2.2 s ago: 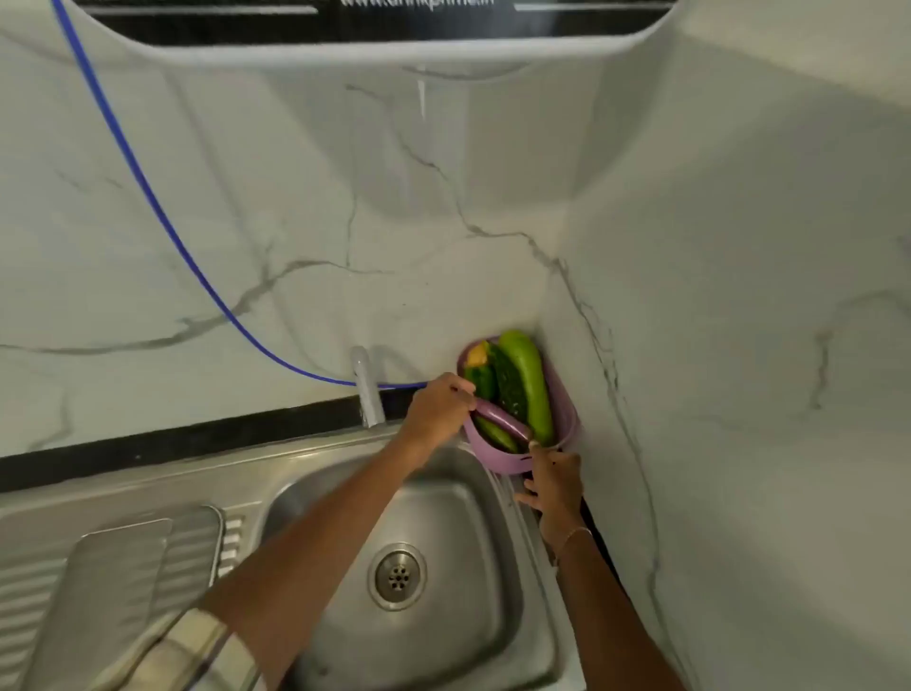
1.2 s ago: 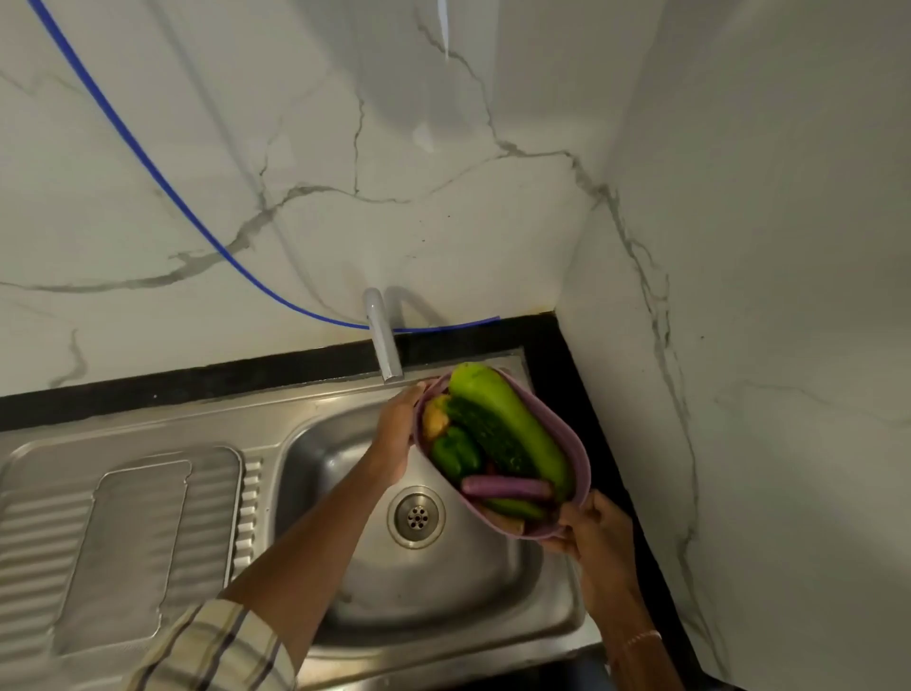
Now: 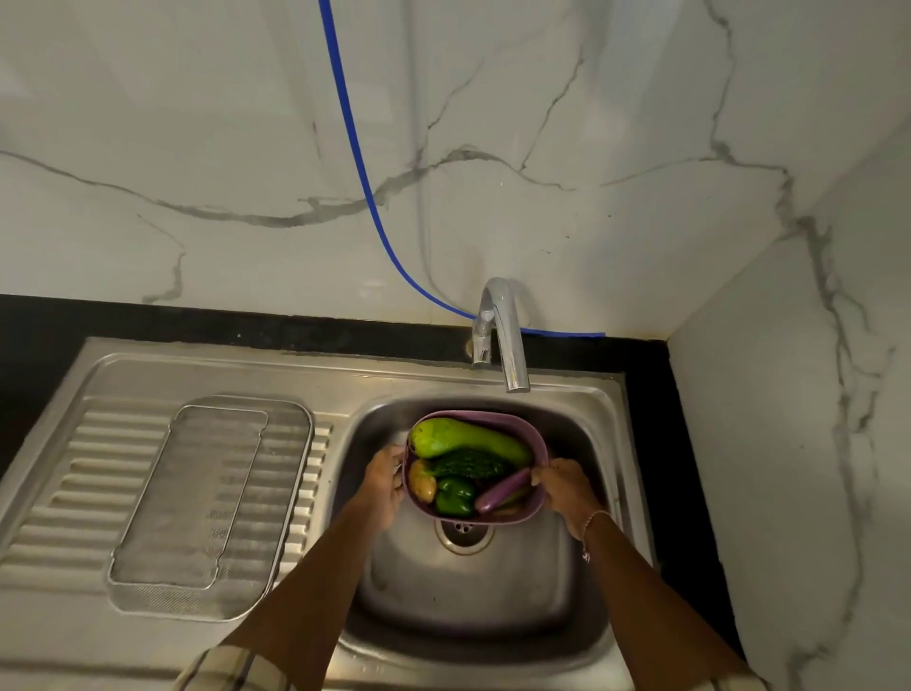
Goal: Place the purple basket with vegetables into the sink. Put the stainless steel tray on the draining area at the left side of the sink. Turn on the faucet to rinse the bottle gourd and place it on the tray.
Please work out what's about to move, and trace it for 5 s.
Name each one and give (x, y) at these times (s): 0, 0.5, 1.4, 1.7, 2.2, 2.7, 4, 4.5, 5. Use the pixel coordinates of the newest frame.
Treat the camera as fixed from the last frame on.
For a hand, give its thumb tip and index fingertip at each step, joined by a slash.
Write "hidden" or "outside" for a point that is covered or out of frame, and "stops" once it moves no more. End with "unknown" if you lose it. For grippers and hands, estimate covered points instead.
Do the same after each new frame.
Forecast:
stainless steel mesh tray: (211, 504) (211, 504) (188, 521) (203, 513) (183, 509) (162, 496) (221, 512) stops
left hand: (402, 452)/(416, 454) (385, 448)/(389, 433) (150, 446)/(155, 435) (128, 481)/(152, 489) (51, 469)/(146, 491) outside/(88, 467) (163, 508)/(138, 482) (355, 500)/(362, 470) (391, 451)/(394, 435)
right hand: (531, 486)/(534, 484) (504, 469)/(512, 432) (298, 512)/(292, 492) (281, 499)/(281, 493) (215, 475)/(219, 457) (239, 516)/(217, 531) (394, 510)/(379, 492) (534, 526)/(524, 503) (534, 422)/(536, 407)

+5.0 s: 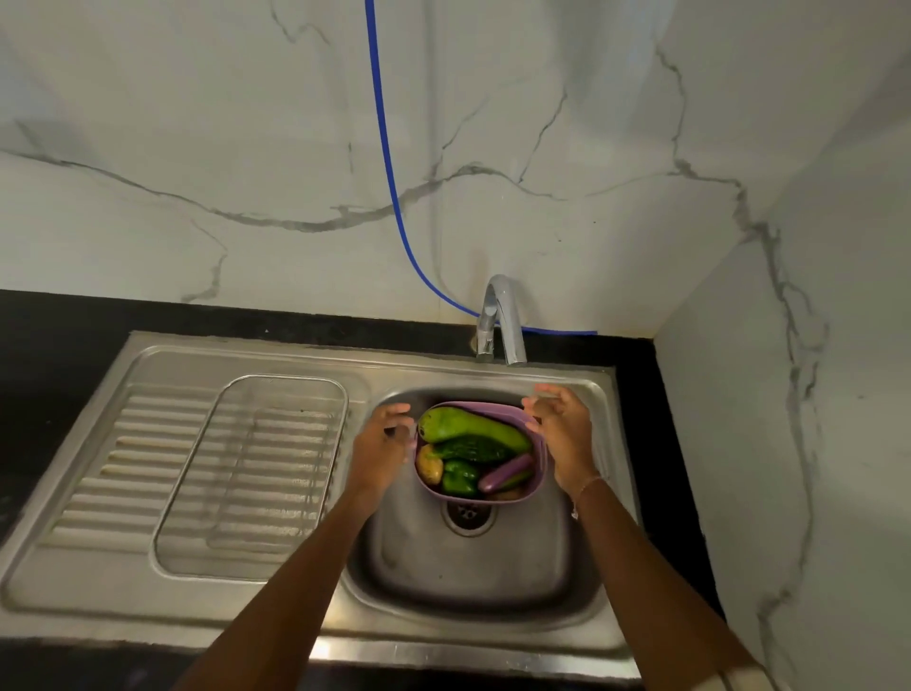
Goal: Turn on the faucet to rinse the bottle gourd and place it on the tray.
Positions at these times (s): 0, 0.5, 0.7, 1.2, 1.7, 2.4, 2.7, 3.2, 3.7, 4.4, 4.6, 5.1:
long light green bottle gourd: (474, 426) (474, 426) (474, 426) (474, 426) (474, 426) (477, 427) (477, 428) (493, 433) (463, 416) (441, 448) (453, 456) (466, 464)
left hand: (405, 427)/(408, 414) (393, 427)/(400, 417) (390, 434)/(398, 423) (401, 417)/(415, 409) (427, 418)/(428, 405) (450, 431)/(434, 406) (453, 435)/(441, 404) (470, 433)/(484, 403) (411, 397)/(412, 389) (497, 450)/(469, 415) (497, 452)/(472, 420) (507, 452)/(483, 426)
right hand: (532, 403)/(534, 390) (503, 342)/(491, 343) (497, 350)/(490, 344) (474, 386)/(460, 349) (488, 424)/(480, 418) (524, 433)/(511, 427) (536, 425)/(523, 418) (520, 426)/(523, 409) (523, 418)/(514, 406) (488, 432)/(494, 415) (483, 438)/(484, 408) (502, 410)/(493, 411)

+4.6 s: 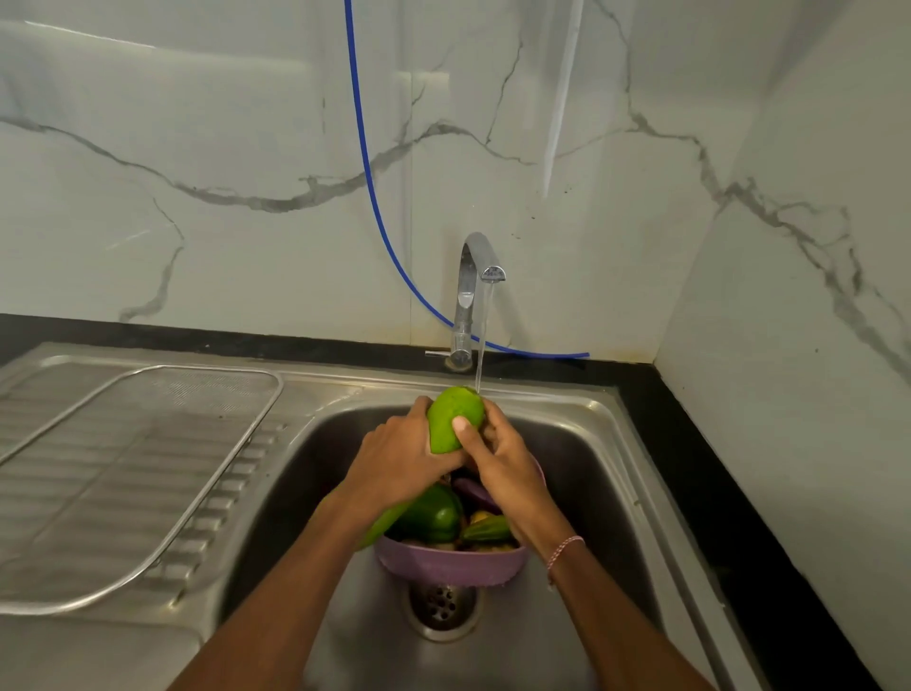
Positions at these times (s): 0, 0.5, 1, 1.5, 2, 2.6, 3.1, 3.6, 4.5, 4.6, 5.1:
long light green bottle gourd: (416, 467) (433, 482) (405, 467) (409, 465) (420, 454) (419, 494) (424, 462) (430, 484) (465, 471) stops
left hand: (476, 449)/(442, 419) (490, 452)/(457, 423) (487, 451)/(455, 403) (488, 460)/(461, 396) (462, 476)/(437, 433) (459, 498)/(452, 487) (474, 481)/(445, 441) (468, 474)/(459, 485) (487, 516)/(474, 470) (482, 518)/(460, 455) (492, 498)/(488, 488)
right hand: (454, 418)/(458, 395) (480, 391)/(469, 396) (481, 398)/(469, 391) (464, 383)/(461, 393) (501, 387)/(493, 405) (444, 423)/(450, 404) (471, 387)/(474, 406) (451, 401)/(459, 395) (471, 401)/(481, 410) (473, 405)/(487, 416) (468, 410)/(469, 415)

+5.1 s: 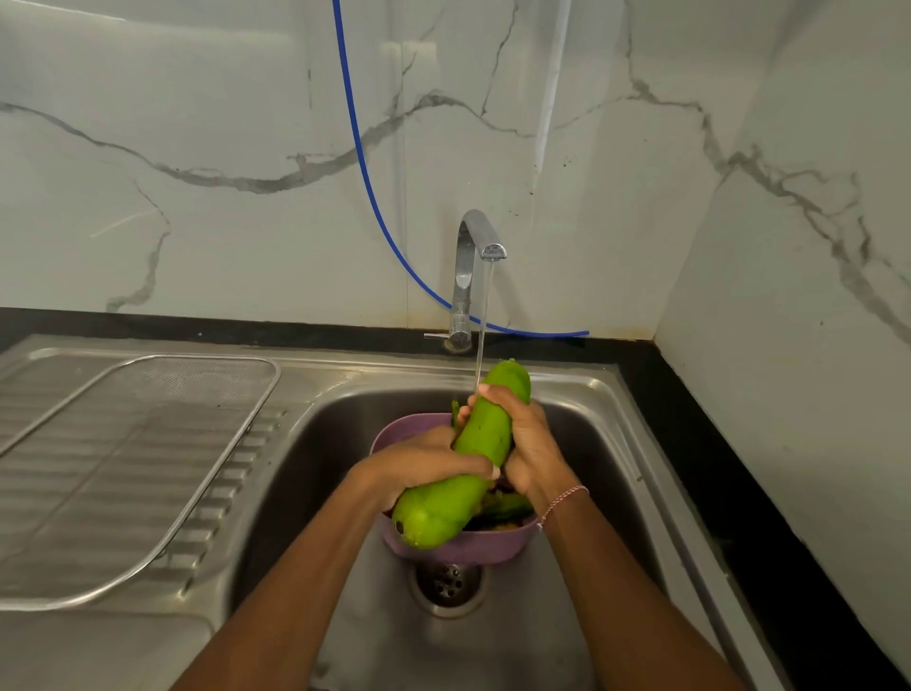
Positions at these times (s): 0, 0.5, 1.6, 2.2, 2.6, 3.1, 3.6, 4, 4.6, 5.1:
long light green bottle gourd: (471, 457) (464, 450) (471, 430) (504, 400) (518, 409) (505, 403) (504, 399) (505, 402) (484, 384) (448, 404)
left hand: (497, 478)/(492, 469) (488, 482)/(483, 466) (497, 425)/(495, 436) (464, 392)/(470, 418) (475, 402)/(459, 392) (442, 392)/(454, 425) (441, 382)/(469, 412) (448, 380)/(439, 403) (428, 386)/(420, 402) (425, 370)/(409, 357)
right hand: (470, 392)/(470, 397) (464, 381)/(456, 391) (478, 370)/(468, 390) (480, 378)/(477, 384) (504, 383)/(503, 398) (475, 382)/(474, 392) (461, 381)/(453, 395) (460, 387)/(461, 396) (437, 413)/(453, 404) (436, 447)/(458, 407)

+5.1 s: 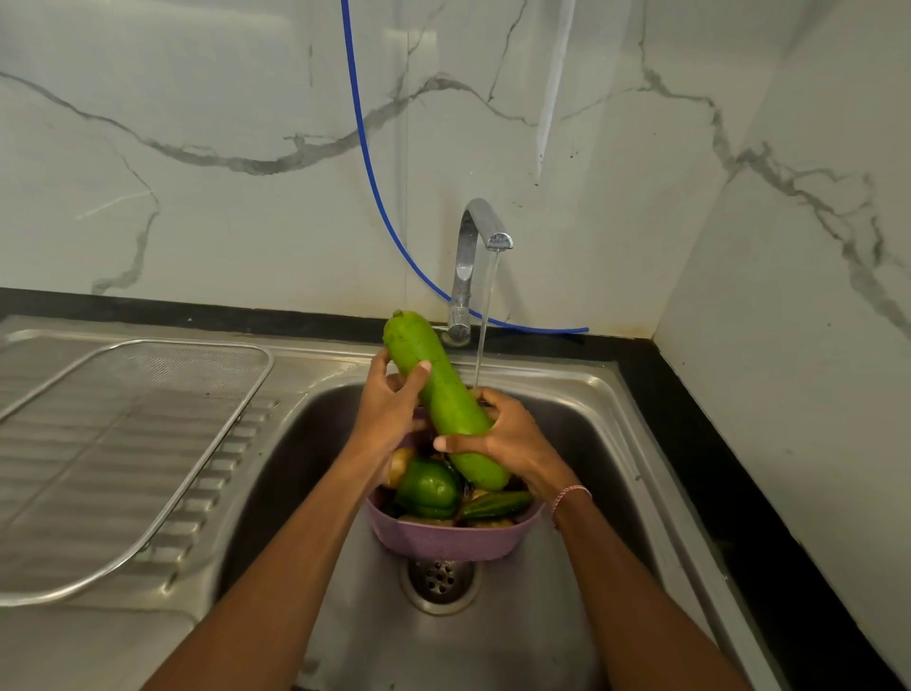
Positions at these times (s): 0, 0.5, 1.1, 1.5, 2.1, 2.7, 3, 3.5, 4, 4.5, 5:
long light green bottle gourd: (446, 398) (410, 388) (393, 391) (396, 375) (402, 374) (390, 369) (392, 369) (392, 364) (426, 405) (466, 403) (469, 426)
left hand: (424, 363)/(407, 349) (403, 369)/(390, 367) (429, 377)/(419, 379) (436, 367)/(430, 365) (433, 366)/(432, 370) (401, 350)/(395, 357) (401, 361)/(403, 356) (431, 375)/(415, 356) (441, 361)/(446, 383) (490, 390)/(453, 333) (472, 389)/(424, 326)
right hand: (433, 442)/(456, 401) (481, 369)/(471, 380) (468, 371)/(455, 388) (497, 383)/(458, 408) (485, 384)/(453, 415) (466, 357)/(451, 358) (463, 369)/(475, 362) (472, 370)/(457, 372) (423, 395)/(409, 408) (432, 446)/(444, 401) (440, 467)/(461, 418)

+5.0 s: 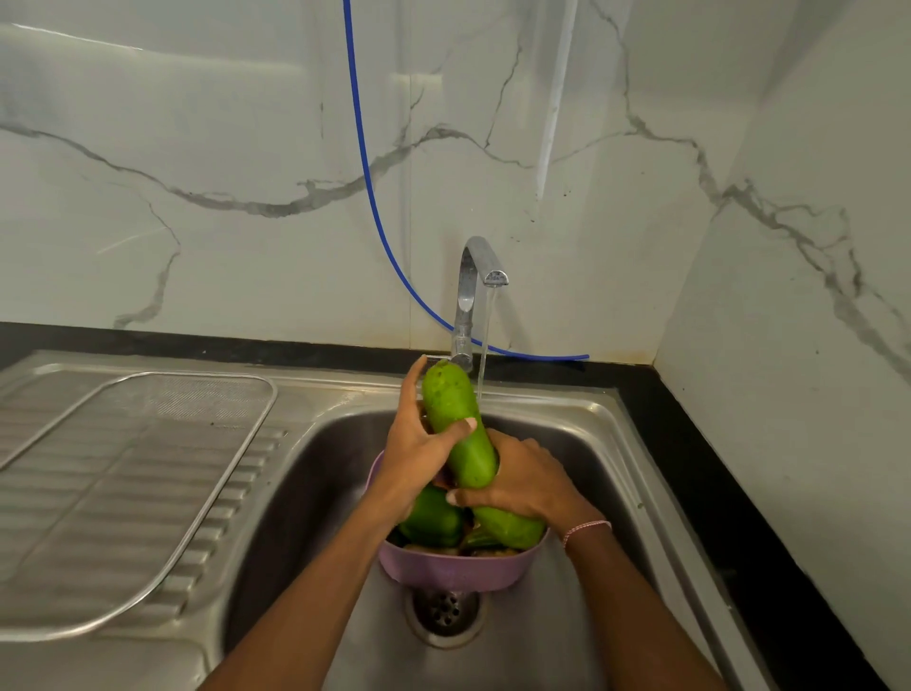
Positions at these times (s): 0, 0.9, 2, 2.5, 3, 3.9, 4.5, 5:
long light green bottle gourd: (471, 454) (471, 441) (472, 382) (459, 382) (310, 343) (97, 450) (62, 470) (56, 492)
left hand: (473, 417)/(427, 357) (420, 455)/(408, 425) (418, 442)/(419, 410) (428, 465)/(421, 410) (244, 381)/(264, 360) (85, 515)/(9, 502) (100, 494)/(14, 484) (459, 497)/(441, 478)
right hand: (443, 495)/(464, 446) (510, 448)/(539, 400) (462, 375)/(456, 261) (447, 367)/(452, 266) (373, 290)/(394, 224) (176, 420)/(146, 373) (239, 413)/(201, 377) (484, 486)/(477, 484)

